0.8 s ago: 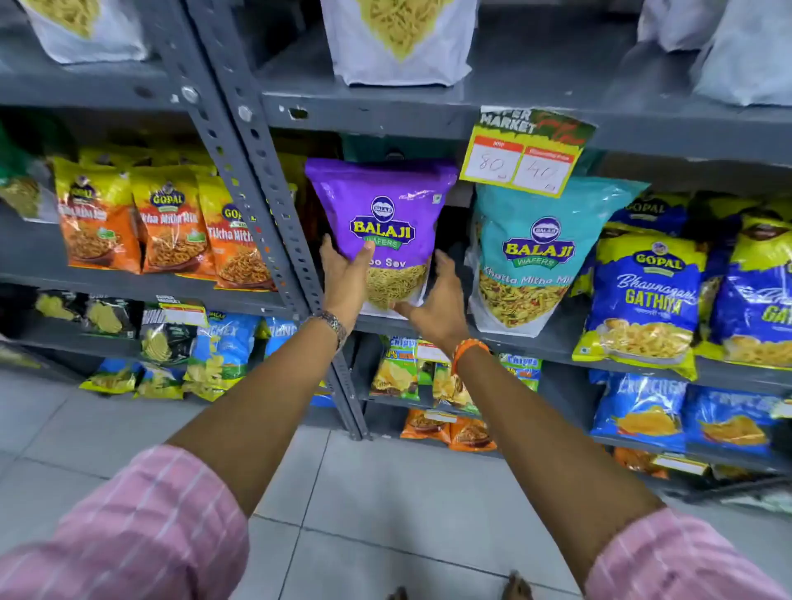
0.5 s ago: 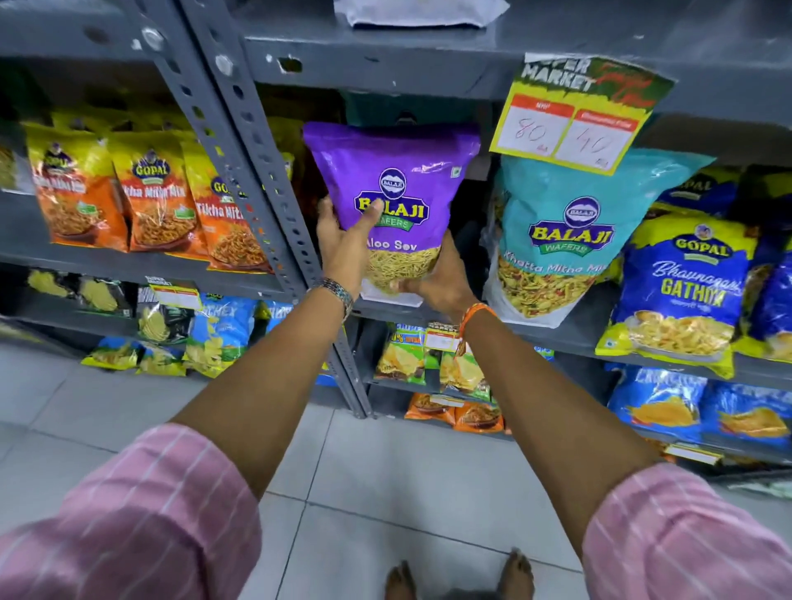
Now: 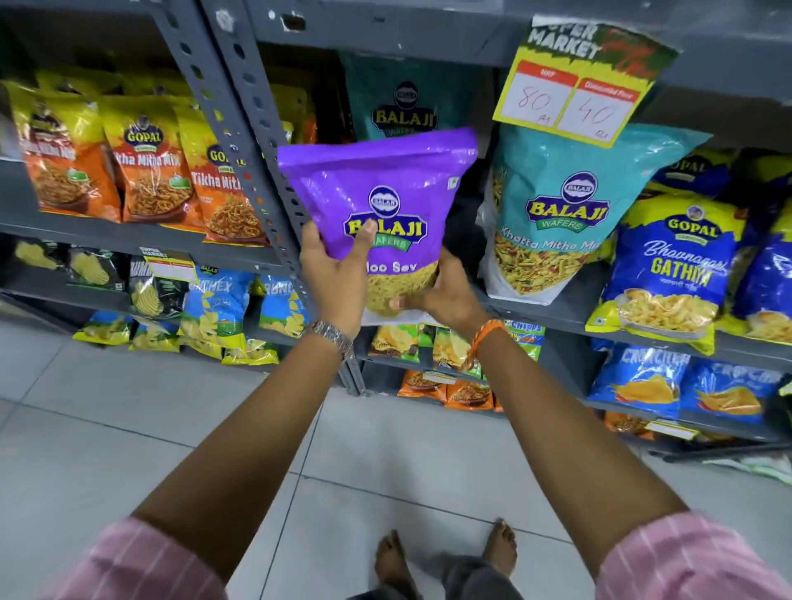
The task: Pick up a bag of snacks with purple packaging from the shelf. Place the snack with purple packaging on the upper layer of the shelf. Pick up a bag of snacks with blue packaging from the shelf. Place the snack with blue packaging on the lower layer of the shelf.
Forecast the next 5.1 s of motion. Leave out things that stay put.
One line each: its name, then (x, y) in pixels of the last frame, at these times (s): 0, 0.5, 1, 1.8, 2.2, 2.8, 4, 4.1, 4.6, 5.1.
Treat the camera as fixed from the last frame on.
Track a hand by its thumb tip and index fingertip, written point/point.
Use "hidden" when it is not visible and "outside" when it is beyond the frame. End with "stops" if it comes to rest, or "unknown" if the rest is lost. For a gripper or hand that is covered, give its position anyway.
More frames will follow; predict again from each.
purple Balaji Aloo Sev bag: (384, 229) (419, 202) outside outside outside stops
teal Balaji Khatta Mitha Mix bag: outside outside outside outside outside outside (410, 251) (400, 230) (395, 191) (392, 183)
left hand: (368, 229)/(345, 222) (385, 164)/(332, 142) unknown
right hand: (393, 310)/(410, 256) (429, 349)/(449, 261) outside outside unknown

